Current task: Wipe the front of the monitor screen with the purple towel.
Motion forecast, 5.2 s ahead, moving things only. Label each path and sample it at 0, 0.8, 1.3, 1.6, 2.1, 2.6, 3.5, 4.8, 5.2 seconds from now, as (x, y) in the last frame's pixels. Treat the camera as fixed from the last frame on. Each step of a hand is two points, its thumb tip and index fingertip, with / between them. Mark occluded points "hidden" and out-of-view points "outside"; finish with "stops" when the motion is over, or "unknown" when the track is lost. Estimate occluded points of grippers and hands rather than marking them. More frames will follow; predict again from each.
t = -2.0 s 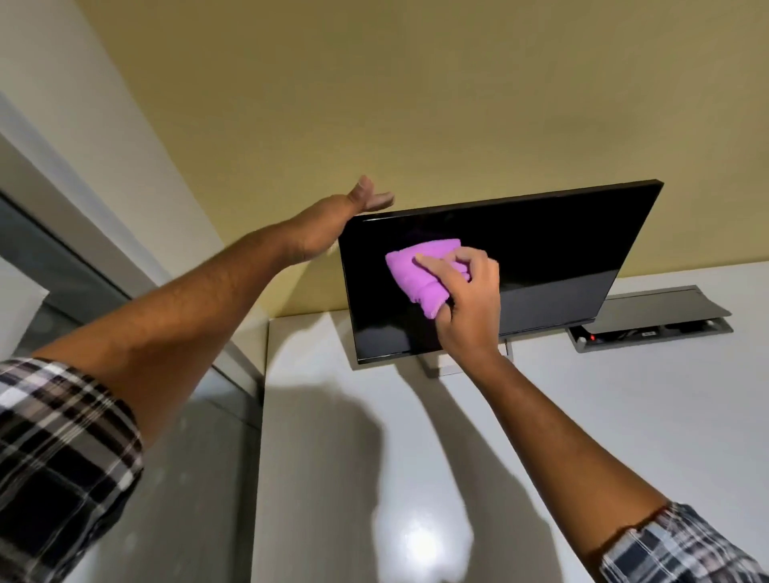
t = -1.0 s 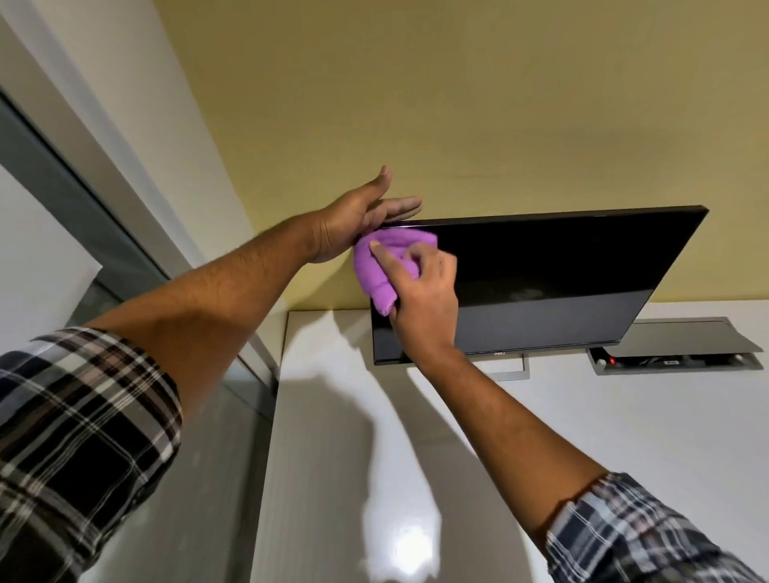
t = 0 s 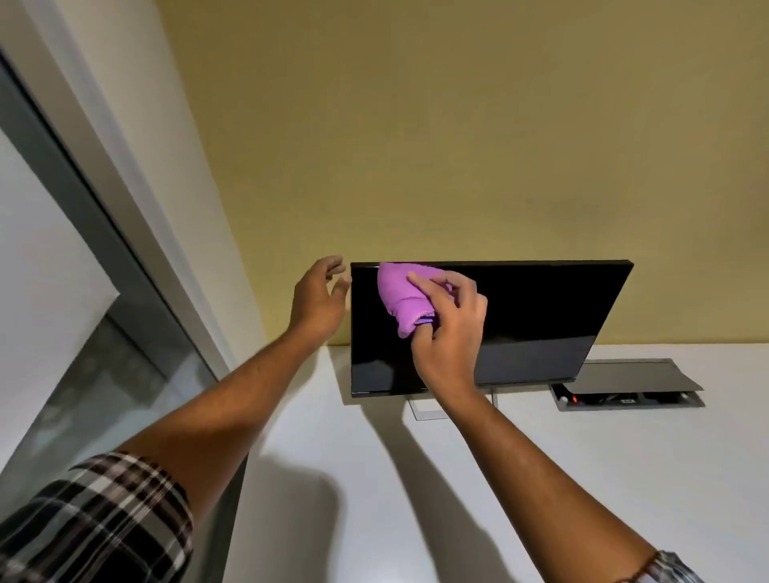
purple towel: (408, 295) (414, 271) (533, 249) (397, 272) (575, 268) (531, 268) (614, 272) (632, 346) (577, 304)
left hand: (343, 279)/(340, 262) (343, 278)/(348, 269) (346, 276)/(349, 266) (342, 277)/(349, 270) (347, 273)/(348, 263) (492, 269)/(476, 239) (486, 285)/(480, 249) (489, 295)/(479, 250) (574, 292)/(527, 289)
right hand: (433, 323)/(415, 277) (424, 292)/(408, 248) (547, 264)/(533, 238) (404, 288)/(397, 254) (589, 279)/(573, 256) (542, 289)/(526, 249) (622, 297)/(625, 256) (639, 346)/(642, 332) (592, 340)/(604, 286)

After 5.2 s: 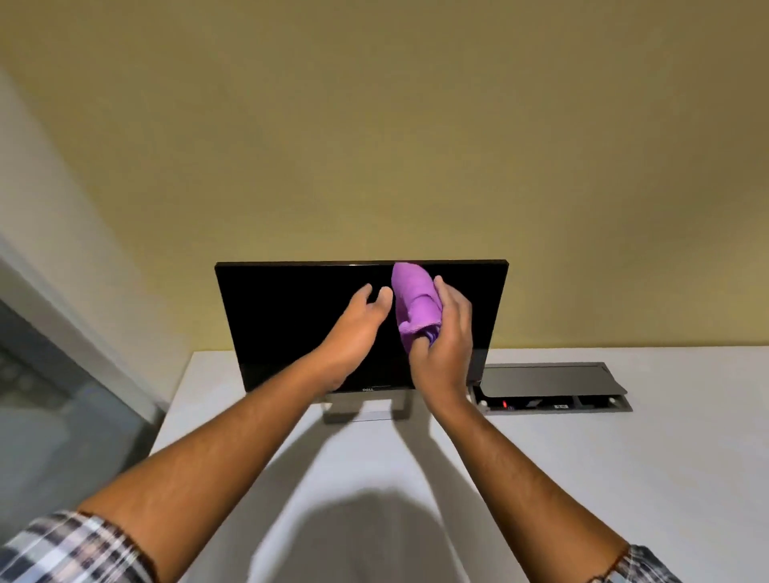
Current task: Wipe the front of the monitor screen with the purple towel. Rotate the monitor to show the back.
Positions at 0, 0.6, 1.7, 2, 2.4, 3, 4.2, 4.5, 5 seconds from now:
purple towel: (416, 302) (179, 304) (220, 356) (220, 437) (222, 361) (239, 443) (347, 482) (400, 455) (457, 531)
left hand: (395, 289)/(380, 288) (186, 308)/(170, 286) (235, 375)/(229, 342) (225, 435)/(231, 436) (242, 387)/(229, 348) (242, 436)/(249, 416) (361, 466)/(354, 425) (363, 416)/(375, 411) (411, 467)/(427, 482)
right hand: (430, 337)/(441, 283) (291, 307)/(293, 259) (259, 298)/(263, 256) (263, 305)/(263, 258) (263, 304)/(263, 258) (270, 305)/(267, 251) (363, 424)/(359, 436) (398, 414)/(398, 402) (459, 468)/(476, 485)

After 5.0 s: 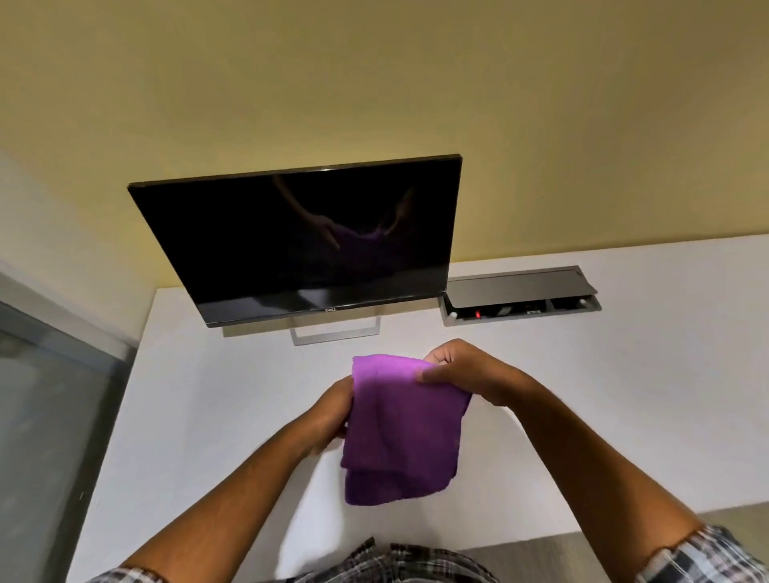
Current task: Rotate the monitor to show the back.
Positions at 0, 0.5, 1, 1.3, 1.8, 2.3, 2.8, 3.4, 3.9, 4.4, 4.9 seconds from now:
purple towel: (404, 427) (423, 462) (432, 452) stops
black Dell monitor: (312, 240) (312, 240) (312, 240) (318, 244) (320, 244) (321, 246) (316, 246) (323, 255) (317, 258) (327, 268) (327, 275)
left hand: (370, 377)/(387, 389) (353, 427)/(356, 419) (269, 289)/(261, 261) (212, 230)/(189, 186) (191, 204)/(180, 182) (180, 193)/(180, 185) (171, 186)/(173, 195) (175, 200)/(175, 210) (169, 194)/(172, 202) (187, 188)/(191, 191) (192, 179)/(192, 178)
right hand: (417, 373)/(433, 387) (445, 426)/(446, 397) (403, 270)/(407, 244) (406, 204)/(419, 165) (422, 178)/(435, 147) (435, 171)/(430, 155) (434, 169)/(428, 164) (439, 167)/(430, 164) (440, 182)/(434, 175) (452, 209)/(449, 197) (455, 246)/(461, 223)

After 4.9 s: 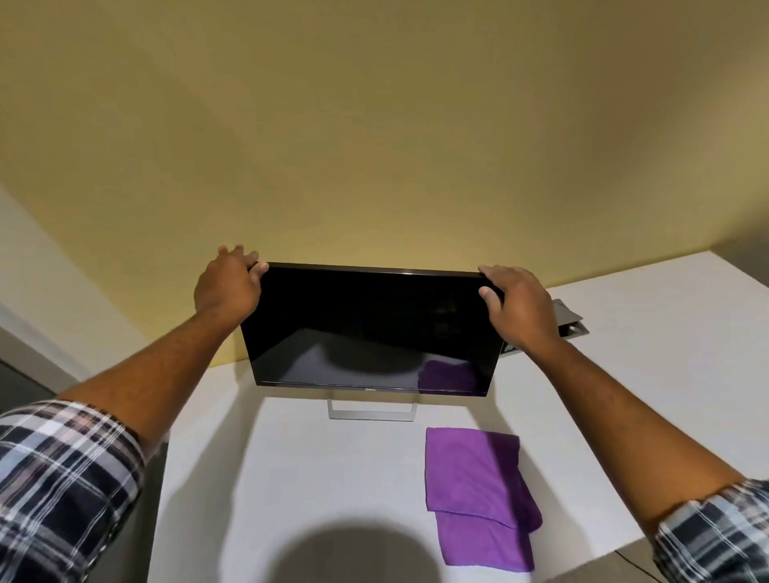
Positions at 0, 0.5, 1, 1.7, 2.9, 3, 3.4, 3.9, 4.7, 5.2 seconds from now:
black Dell monitor: (374, 329) (385, 336) (398, 348) (411, 354) (434, 375) (442, 377) (466, 388) (458, 391) (441, 382) (475, 382)
left hand: (259, 262)/(253, 262) (319, 305)/(303, 260) (311, 311)/(315, 256) (336, 299)/(348, 245) (369, 311)/(384, 253) (377, 313)/(395, 256) (411, 311)/(434, 260) (408, 309)/(443, 271) (405, 359)/(422, 312) (473, 444)/(451, 382)
right hand: (486, 289)/(485, 271) (491, 301)/(487, 274) (504, 324)/(501, 292) (510, 370)/(520, 329) (539, 450)/(521, 397) (541, 450)/(525, 398) (552, 460)/(542, 410) (514, 489)/(504, 443) (447, 488)/(436, 447) (474, 309)/(466, 279)

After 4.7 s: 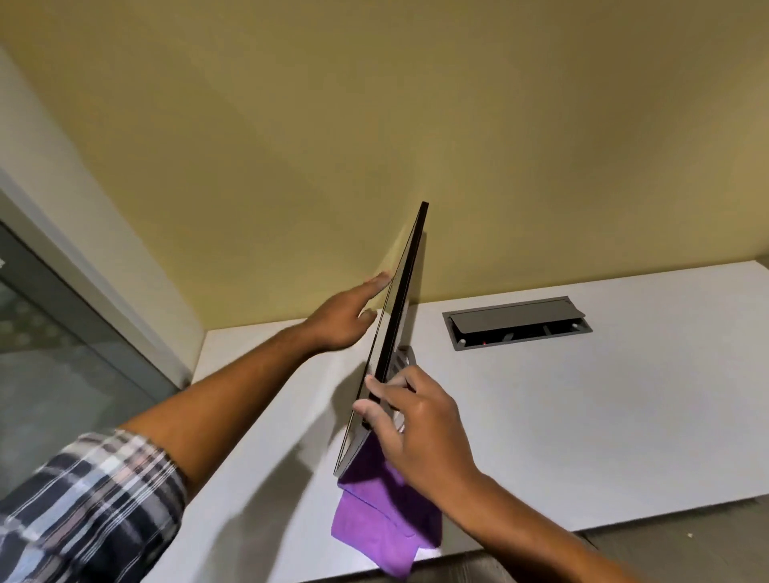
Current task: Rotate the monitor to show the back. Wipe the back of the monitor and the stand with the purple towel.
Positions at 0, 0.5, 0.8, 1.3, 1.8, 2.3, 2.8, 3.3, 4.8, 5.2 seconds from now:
purple towel: (384, 511) (384, 511) (384, 511) (384, 511) (384, 511) (384, 511) (384, 511) (384, 511) (384, 511) (267, 387)
black Dell monitor: (387, 331) (404, 327) (416, 298) (398, 305) (380, 308) (357, 301) (349, 297) (348, 296) (342, 265) (342, 265)
left hand: (366, 313)/(385, 275) (392, 373)/(384, 324) (417, 407)/(402, 351) (406, 418)/(376, 361) (314, 377)/(303, 325) (258, 328)/(248, 280) (243, 299)/(237, 255) (246, 289)/(239, 245) (284, 275)/(312, 227) (287, 269)/(310, 219)
right hand: (360, 400)/(366, 375) (435, 277)/(433, 251) (443, 251)/(439, 208) (449, 254)/(419, 216) (467, 268)/(439, 221) (463, 282)/(445, 232) (456, 295)/(447, 241) (446, 304)/(449, 244) (342, 346)/(339, 321) (299, 420)/(289, 402)

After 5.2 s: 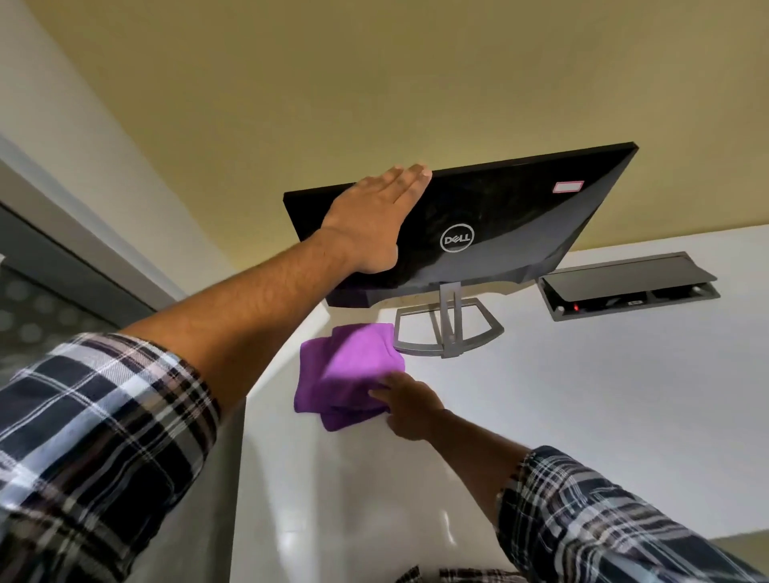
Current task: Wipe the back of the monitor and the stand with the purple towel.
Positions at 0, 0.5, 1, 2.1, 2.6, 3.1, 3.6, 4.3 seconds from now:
purple towel: (348, 375) (376, 401) (448, 451) (468, 435) (460, 441) (474, 434) (581, 289) (576, 187)
left hand: (387, 240)/(423, 168) (389, 235)/(420, 163) (395, 235)/(420, 159) (397, 238)/(420, 162) (398, 237)/(420, 161) (401, 237)/(422, 163) (432, 235)/(451, 161) (456, 225)/(490, 148)
right hand: (389, 413)/(372, 390) (436, 437)/(408, 415) (494, 445)/(482, 441) (469, 425)/(466, 408) (482, 419)/(479, 409) (473, 425)/(492, 434) (566, 288)/(592, 271) (495, 239)/(513, 195)

